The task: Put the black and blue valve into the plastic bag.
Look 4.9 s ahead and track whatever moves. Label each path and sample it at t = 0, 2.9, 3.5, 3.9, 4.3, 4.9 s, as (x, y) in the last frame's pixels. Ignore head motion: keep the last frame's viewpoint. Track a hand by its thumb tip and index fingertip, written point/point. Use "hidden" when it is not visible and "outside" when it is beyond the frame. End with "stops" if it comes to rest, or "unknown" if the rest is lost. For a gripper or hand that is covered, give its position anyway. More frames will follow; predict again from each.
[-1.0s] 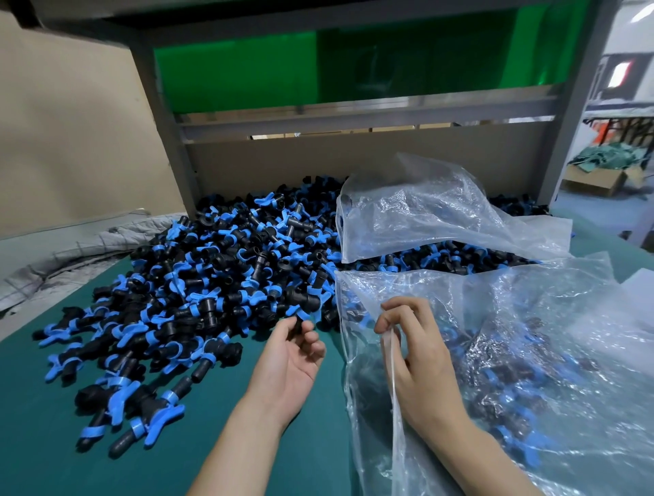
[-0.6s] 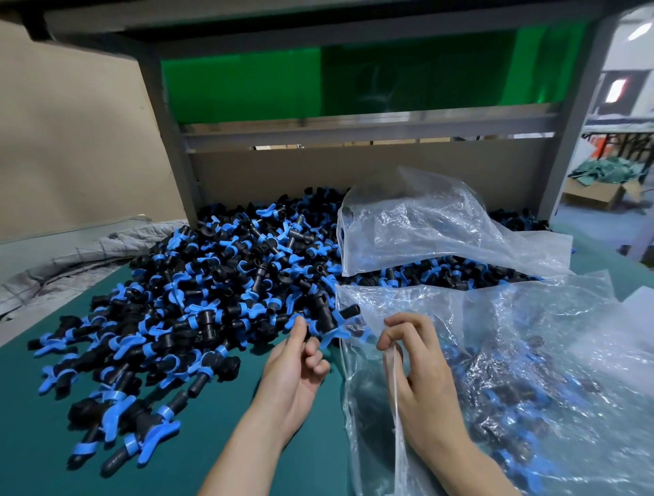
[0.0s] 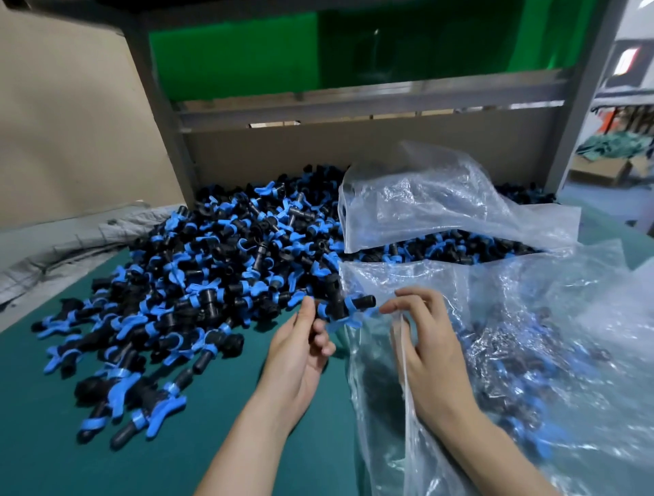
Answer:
clear plastic bag: (506, 368) (520, 379) (511, 360) (503, 357) (506, 361) (513, 364)
black and blue valve: hidden (333, 304) (319, 281) (317, 283) (336, 288) (351, 295)
left hand: (313, 298)/(318, 314) (327, 312)/(330, 296) (301, 295)/(304, 290) (317, 290)/(334, 292) (342, 305)/(329, 295) (348, 308)/(353, 313)
right hand: (396, 316)/(382, 314) (397, 318)/(379, 315) (413, 311)/(395, 311) (412, 311)/(394, 310) (411, 312)/(393, 310) (405, 312)/(386, 311)

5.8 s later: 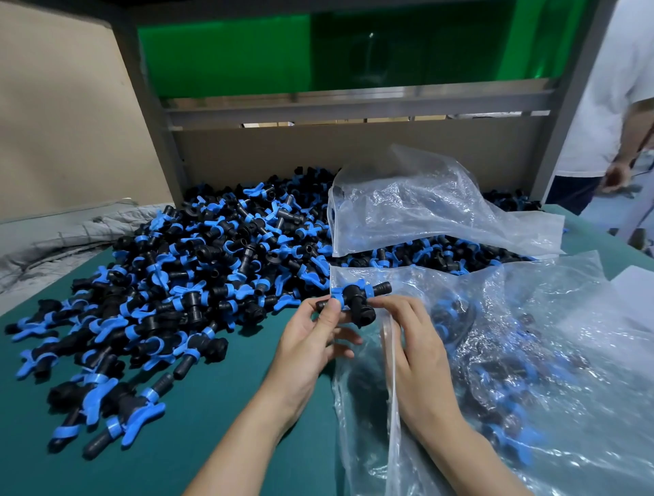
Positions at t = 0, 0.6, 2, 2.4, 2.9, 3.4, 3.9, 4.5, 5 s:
clear plastic bag: (499, 371) (499, 376) (525, 382) (503, 374) (497, 370) (498, 370) (496, 369) (490, 363) (495, 369)
black and blue valve: hidden hidden hidden (308, 281) (308, 281) (301, 308) (319, 287) (347, 299) (345, 309)
left hand: (341, 303)/(344, 303) (330, 297)/(346, 316) (348, 313)/(358, 310) (299, 306)/(290, 279) (319, 281)/(303, 258) (292, 302)/(285, 277) (301, 296)/(307, 293) (321, 301)/(324, 283) (325, 301)/(324, 284)
right hand: (386, 318)/(367, 302) (389, 319)/(366, 301) (393, 312)/(374, 299) (382, 328)/(370, 326) (382, 330)/(369, 328) (382, 331)/(371, 330) (378, 330)/(369, 329) (383, 331)/(370, 322) (387, 336)/(370, 330)

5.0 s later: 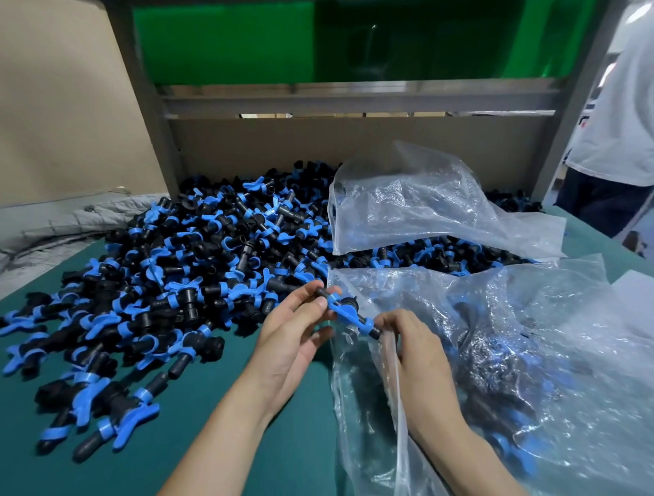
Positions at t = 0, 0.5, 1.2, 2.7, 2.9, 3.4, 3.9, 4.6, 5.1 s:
clear plastic bag: (499, 375) (499, 377) (497, 378) (518, 380) (505, 377) (500, 377) (505, 378) (498, 375) (486, 376)
black and blue valve: (347, 311) (353, 318) (327, 306) hidden hidden hidden hidden hidden hidden
black and blue valve: (294, 284) (294, 284) (294, 284) (294, 284) (294, 284) (301, 283) (308, 281) (303, 277) (315, 293)
left hand: (326, 302)/(325, 284) (327, 307)/(332, 309) (300, 287)/(288, 322) (306, 310)/(322, 303) (302, 309)/(298, 283) (284, 304)/(289, 259) (301, 296)/(292, 272) (281, 284)/(288, 297) (286, 292)/(293, 307)
right hand: (388, 338)/(371, 332) (390, 338)/(370, 322) (390, 331)/(372, 326) (396, 342)/(361, 308) (385, 340)/(358, 316) (381, 333)/(360, 315) (380, 334)/(360, 315) (381, 333)/(362, 313) (380, 336)/(362, 318)

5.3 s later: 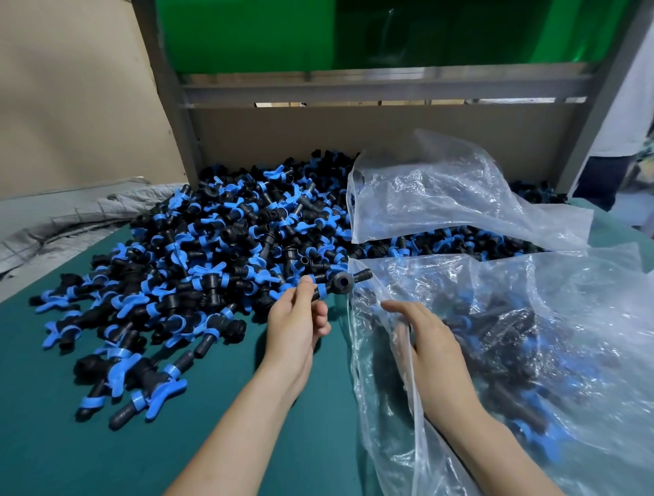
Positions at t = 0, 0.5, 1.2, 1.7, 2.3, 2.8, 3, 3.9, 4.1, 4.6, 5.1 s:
clear plastic bag: (509, 365) (524, 369) (554, 362) (518, 367) (506, 364) (514, 367) (515, 366) (516, 366) (516, 366) (538, 361) (551, 356)
black and blue valve: (339, 282) (359, 301) hidden hidden hidden hidden hidden hidden hidden hidden hidden
black and blue valve: hidden hidden (304, 300) (288, 293) (306, 282) (346, 290) (352, 291) (351, 293) (344, 297) hidden hidden
left hand: (309, 277)/(314, 295) (326, 289)/(338, 299) (377, 341)/(384, 307) (312, 303)/(313, 291) (296, 310)/(299, 296) (314, 280)/(323, 287) (324, 290)/(332, 288) (322, 283)/(328, 287) (315, 278)/(321, 305) (420, 300)/(425, 311) (348, 322)/(352, 289)
right hand: (400, 321)/(382, 305) (416, 312)/(402, 275) (417, 309)/(409, 263) (406, 340)/(374, 299) (408, 335)/(377, 299) (408, 334)/(381, 294) (410, 333)/(384, 293) (409, 335)/(379, 293) (408, 327)/(389, 280) (413, 306)/(407, 262) (418, 312)/(403, 261)

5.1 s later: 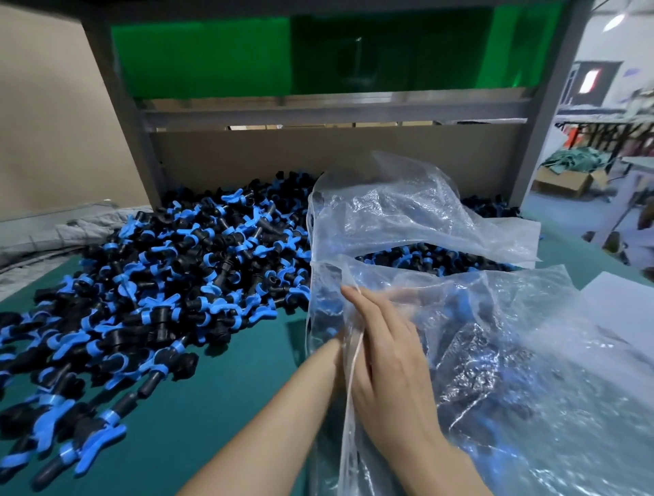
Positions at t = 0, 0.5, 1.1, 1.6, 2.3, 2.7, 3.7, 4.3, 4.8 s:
clear plastic bag: (484, 376) (464, 384) (463, 383) (463, 382) (461, 377) (469, 385) (457, 382) (464, 382) (469, 380)
black and blue valve: (252, 307) (252, 307) (255, 292) (320, 318) (333, 314) (332, 315) (263, 297) (305, 327) hidden
left hand: (302, 348)/(307, 313) (266, 328)/(264, 306) (261, 293)/(253, 280) (309, 329)/(314, 313) (306, 323)/(311, 308) (305, 326)/(311, 312) (257, 310)/(274, 319) (272, 311)/(286, 317) unknown
right hand: (361, 337)/(347, 286) (353, 352)/(333, 318) (351, 346)/(335, 316) (352, 356)/(332, 325) (351, 345)/(339, 328) (349, 347)/(335, 337) (348, 352)/(329, 358) (363, 340)/(352, 329) unknown

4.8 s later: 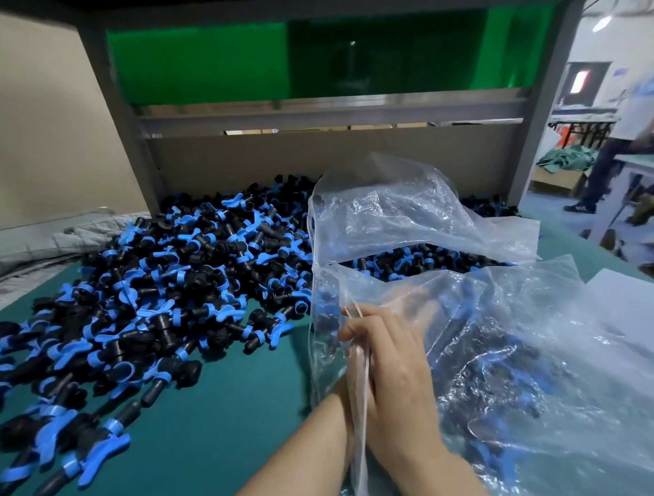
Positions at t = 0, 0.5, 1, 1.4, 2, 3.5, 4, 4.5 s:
clear plastic bag: (479, 378) (484, 376) (471, 376) (467, 379) (468, 381) (479, 383) (505, 383) (482, 385)
black and blue valve: (266, 328) (266, 328) (269, 325) (279, 307) (296, 312) (318, 345) hidden hidden

